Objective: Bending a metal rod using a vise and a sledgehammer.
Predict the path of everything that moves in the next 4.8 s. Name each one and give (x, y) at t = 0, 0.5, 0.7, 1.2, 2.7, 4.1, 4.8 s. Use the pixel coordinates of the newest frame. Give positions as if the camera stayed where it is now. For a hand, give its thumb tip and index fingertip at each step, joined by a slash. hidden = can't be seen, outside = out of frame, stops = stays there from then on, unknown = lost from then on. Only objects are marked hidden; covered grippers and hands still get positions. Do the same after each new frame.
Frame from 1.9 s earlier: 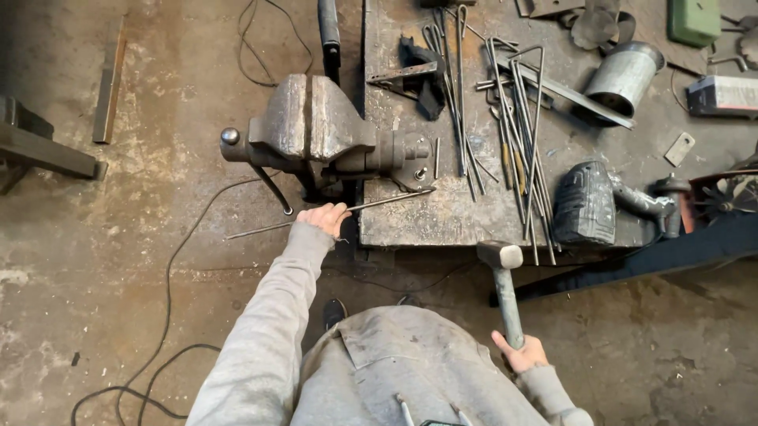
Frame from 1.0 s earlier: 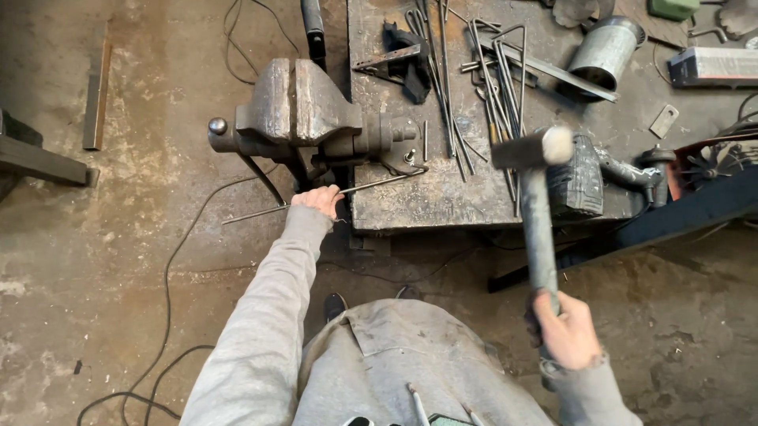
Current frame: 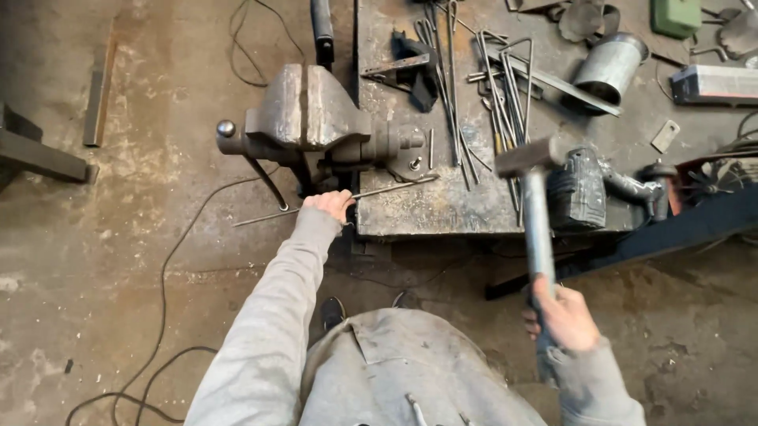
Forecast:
short-handled sledgehammer: (537, 213) (450, 203) (483, 216) (586, 174) (476, 210) (461, 252) (491, 250)
left hand: (352, 200)/(345, 202) (353, 202)/(347, 200) (345, 207)/(339, 206) (359, 202)/(354, 199) (357, 206)/(352, 204) (339, 207)/(335, 190) (315, 222)/(305, 222)
right hand: (538, 280)/(534, 301) (466, 264)/(470, 281) (491, 270)/(492, 293) (571, 282)/(558, 296) (492, 267)/(488, 291) (474, 303)/(477, 318) (517, 305)/(498, 335)

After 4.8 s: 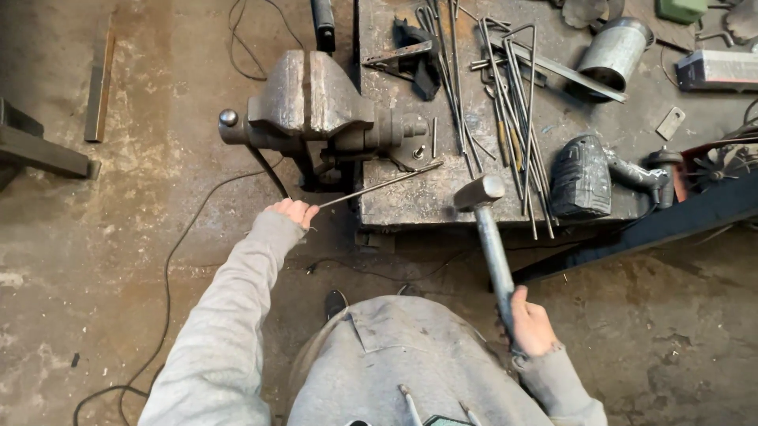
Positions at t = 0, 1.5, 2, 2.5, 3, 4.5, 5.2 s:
short-handled sledgehammer: (489, 234) (594, 152) (437, 236) (620, 145) (492, 213) (473, 236) (576, 170)
right hand: (516, 288)/(498, 319) (576, 235)/(544, 246) (471, 277)/(467, 309) (576, 262)/(565, 270) (489, 263)/(493, 284) (482, 276)/(490, 294) (555, 272)/(556, 281)

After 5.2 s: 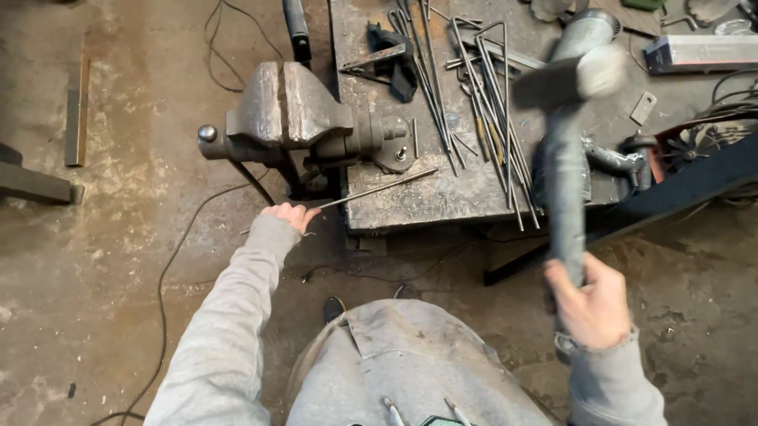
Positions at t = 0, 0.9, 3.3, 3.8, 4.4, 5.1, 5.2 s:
short-handled sledgehammer: (565, 163) (476, 230) hidden hidden (486, 315) (459, 223) (459, 224)
thin metal rod with hooked end: (341, 200) (344, 203) (414, 63) stops
thin metal rod with hooked end: hidden hidden (474, 94) (451, 40) (338, 219) (334, 190) (332, 191)
left hand: (317, 212)/(300, 215) (321, 216)/(312, 215) (497, 144)/(485, 153) (419, 149)/(408, 142) (282, 251)/(277, 245) (275, 213)/(261, 218) (276, 211)/(262, 218)
right hand: (549, 265)/(551, 274) (472, 277)/(482, 295) unknown

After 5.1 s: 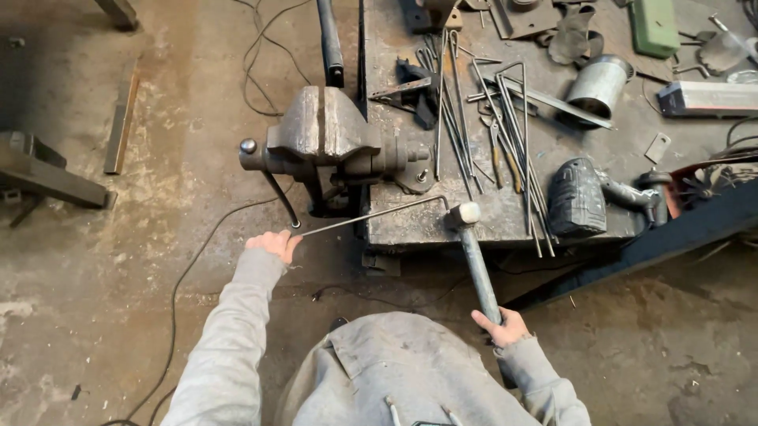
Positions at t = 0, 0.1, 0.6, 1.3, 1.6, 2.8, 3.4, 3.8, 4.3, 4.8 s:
short-handled sledgehammer: (474, 256) (474, 257) (487, 255) (479, 217) (525, 215) (630, 163) (493, 235) (623, 160) (489, 245) (547, 190)
right hand: (474, 314)/(481, 320) (474, 310)/(482, 321) (496, 311)/(506, 322) (495, 257)/(487, 286) (551, 256)/(528, 291) (651, 248)/(584, 269) (502, 274)/(502, 299) (584, 264)/(574, 281) (480, 284)/(485, 303) (545, 276)/(548, 286)

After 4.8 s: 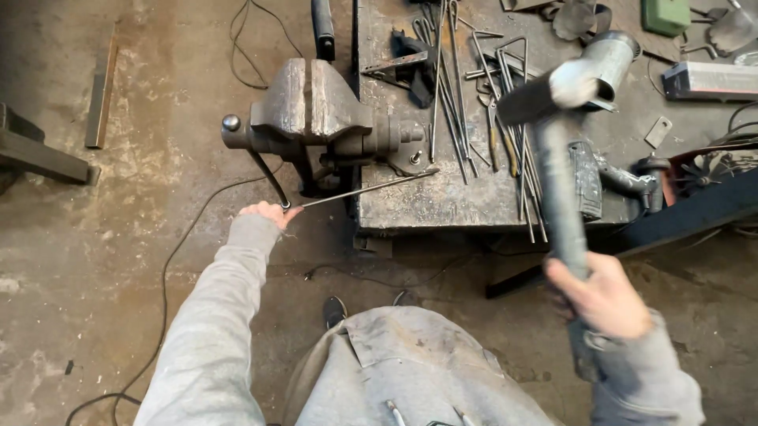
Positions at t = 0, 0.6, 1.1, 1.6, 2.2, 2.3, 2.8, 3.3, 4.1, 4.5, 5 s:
short-handled sledgehammer: (559, 178) (467, 232) (544, 188) (600, 212) (550, 216) (552, 217) (528, 213) (583, 188) (453, 240) (456, 241) (485, 242)
thin metal rod with hooked end: (347, 194) (348, 207) (357, 200) (347, 197) (352, 195) (354, 195) (359, 192) (359, 195) (362, 201) (364, 197) (351, 201)
left hand: (301, 210)/(276, 217) (312, 221)/(286, 221) (312, 214)/(300, 201) (303, 212)/(292, 211) (309, 211)/(302, 212) (314, 211)/(307, 211) (314, 207)/(307, 206) (315, 210)/(309, 207) (320, 210)/(315, 203) (322, 214)/(313, 214) (319, 211)/(301, 220)
right hand: (549, 267)/(552, 277) (464, 281)/(477, 290) (522, 273)/(522, 277) (545, 300)/(549, 287) (546, 283)/(514, 288) (546, 281)/(516, 288) (534, 274)/(505, 284) (576, 244)/(539, 257) (467, 278)/(464, 302) (460, 283)/(464, 302) (498, 293)/(496, 314)

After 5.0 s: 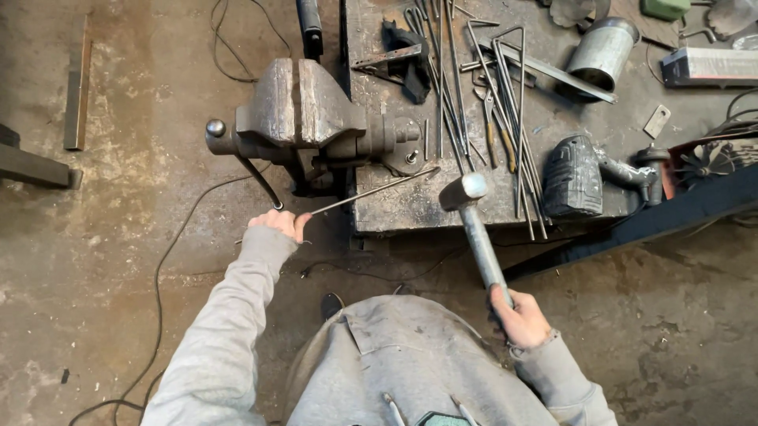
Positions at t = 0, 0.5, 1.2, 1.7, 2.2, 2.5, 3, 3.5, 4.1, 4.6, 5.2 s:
short-handled sledgehammer: (478, 239) (521, 183) (497, 196) (508, 175) (515, 191) (539, 160) (502, 207) (443, 202) (577, 164) (444, 218) (574, 176)
left hand: (309, 215)/(291, 225) (308, 213)/(285, 220) (305, 212)/(282, 220) (304, 209)/(283, 219) (302, 209)/(279, 216) (303, 213)/(278, 223) (301, 211)/(276, 218) (289, 216)/(281, 210) (299, 212)/(274, 219) (296, 215)/(282, 214) (310, 216)/(287, 222)
right hand: (494, 290)/(492, 312) (536, 250)/(517, 271) (516, 239)/(493, 267) (510, 232)/(490, 248) (534, 230)/(503, 260) (538, 222)/(508, 245) (515, 236)/(496, 268) (461, 245)/(462, 270) (577, 244)/(544, 269) (470, 252)/(460, 284) (557, 264)/(551, 280)

